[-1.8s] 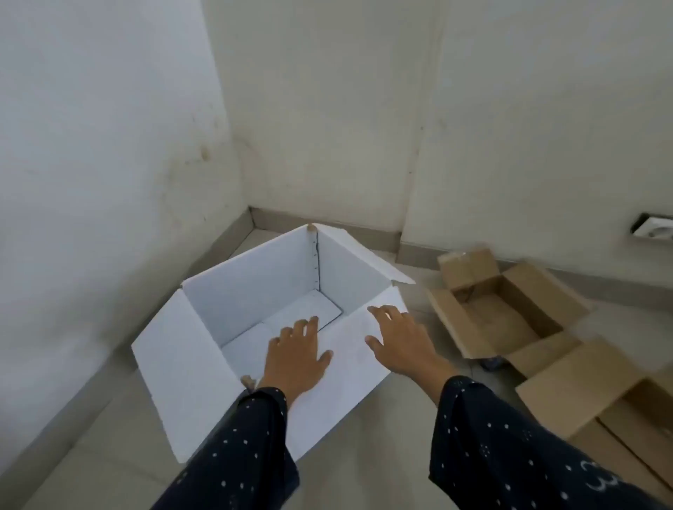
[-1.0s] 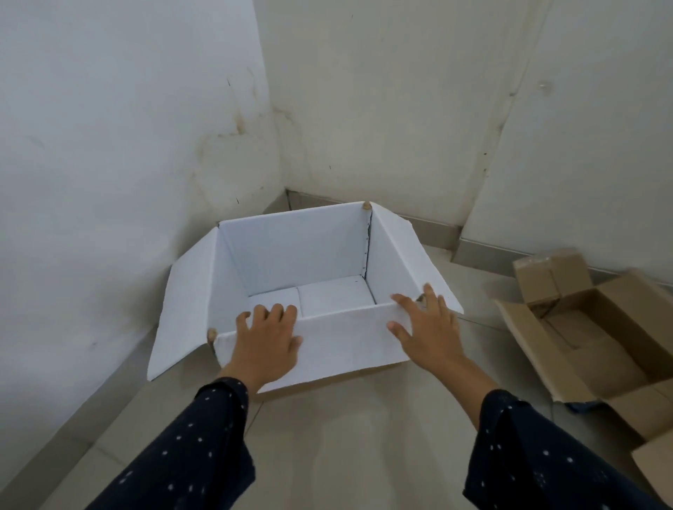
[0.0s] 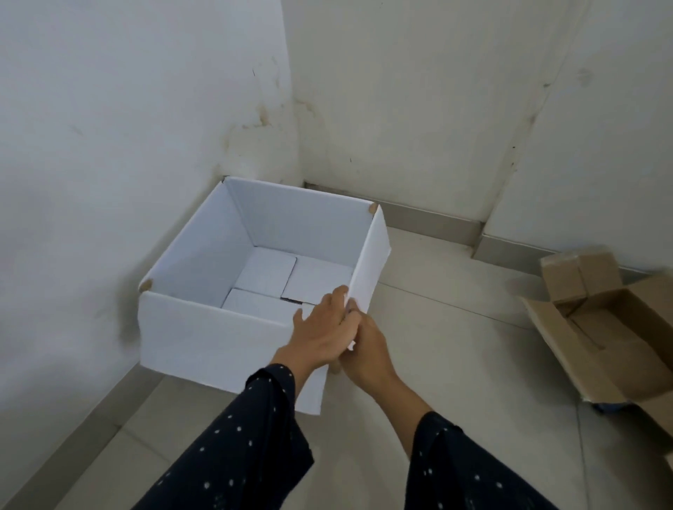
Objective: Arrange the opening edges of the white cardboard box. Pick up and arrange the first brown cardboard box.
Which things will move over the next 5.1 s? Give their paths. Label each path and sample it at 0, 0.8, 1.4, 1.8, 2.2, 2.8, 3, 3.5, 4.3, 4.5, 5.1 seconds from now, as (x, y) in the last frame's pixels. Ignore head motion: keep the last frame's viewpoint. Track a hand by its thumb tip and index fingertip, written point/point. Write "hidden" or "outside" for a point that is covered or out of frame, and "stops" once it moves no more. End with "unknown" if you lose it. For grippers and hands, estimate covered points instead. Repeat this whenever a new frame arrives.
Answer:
small brown cardboard box marked Pico: (615, 342) (615, 342) (615, 342) (579, 351) (534, 340) (510, 335) stops
left hand: (354, 309)/(351, 293) (351, 328)/(361, 279) (523, 395)/(524, 351) (539, 393)/(549, 360) (525, 399)/(517, 365) (545, 419)/(542, 378) (586, 454)/(586, 408) outside outside outside outside
right hand: (331, 335)/(345, 300) (458, 377)/(459, 340) (628, 405)/(639, 376) (554, 405)/(534, 390) (589, 401)/(583, 378) (603, 433)/(589, 394) outside/(665, 437) outside outside outside outside

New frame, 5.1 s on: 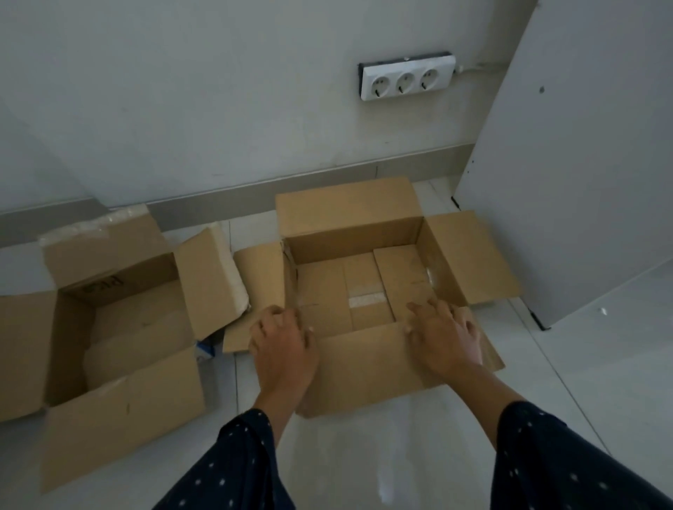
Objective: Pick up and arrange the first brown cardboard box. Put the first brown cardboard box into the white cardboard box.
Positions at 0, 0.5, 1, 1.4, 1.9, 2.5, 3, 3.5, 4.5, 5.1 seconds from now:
larger brown cardboard box: (366, 289) (390, 296) (369, 301) (369, 298) (305, 228) outside outside outside outside outside
left hand: (309, 328)/(295, 316) (301, 317)/(247, 326) (278, 306)/(273, 307) (273, 301)/(268, 303) (51, 243)/(62, 271) unknown
right hand: (409, 325)/(410, 299) (432, 353)/(431, 326) (471, 318)/(529, 332) (484, 291)/(487, 286) (487, 203)/(471, 205) unknown

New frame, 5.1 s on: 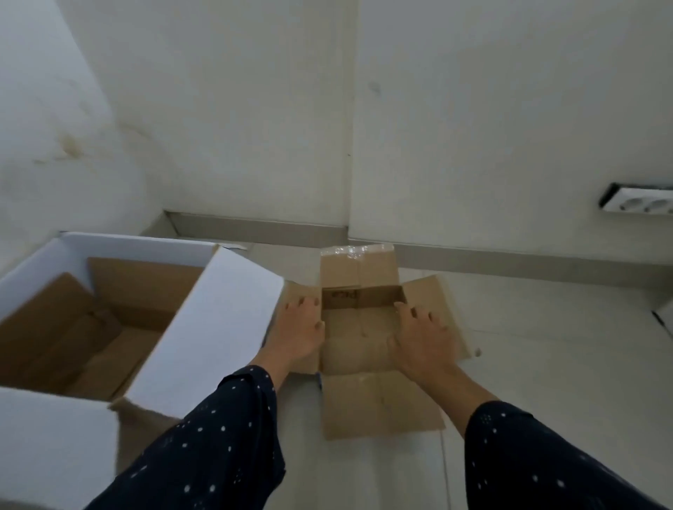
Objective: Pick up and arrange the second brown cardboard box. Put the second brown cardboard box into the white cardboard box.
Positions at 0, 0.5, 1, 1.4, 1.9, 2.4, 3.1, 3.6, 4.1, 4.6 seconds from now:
white cardboard box: (110, 352) (110, 352) (110, 352) (110, 352) (110, 352) (110, 352) (110, 352) (141, 353) (186, 293) (209, 255)
small brown cardboard box marked Pico: (363, 334) (372, 332) (403, 342) (418, 352) (333, 264) (13, 220) (78, 333) stops
left hand: (319, 321)/(316, 303) (327, 359)/(310, 339) (332, 362)/(310, 334) (352, 338)/(348, 334) (244, 224)/(242, 217) outside (18, 306)/(33, 288) outside (103, 306)/(97, 284) (147, 249)/(134, 233)
right hand: (393, 329)/(399, 302) (443, 351)/(450, 325) (487, 356)/(490, 324) (489, 353)/(478, 327) (428, 260)/(427, 235) (118, 207)/(130, 180) (132, 339)/(155, 289) (93, 359)/(142, 320) (146, 313)/(225, 260) (188, 255)/(256, 218)

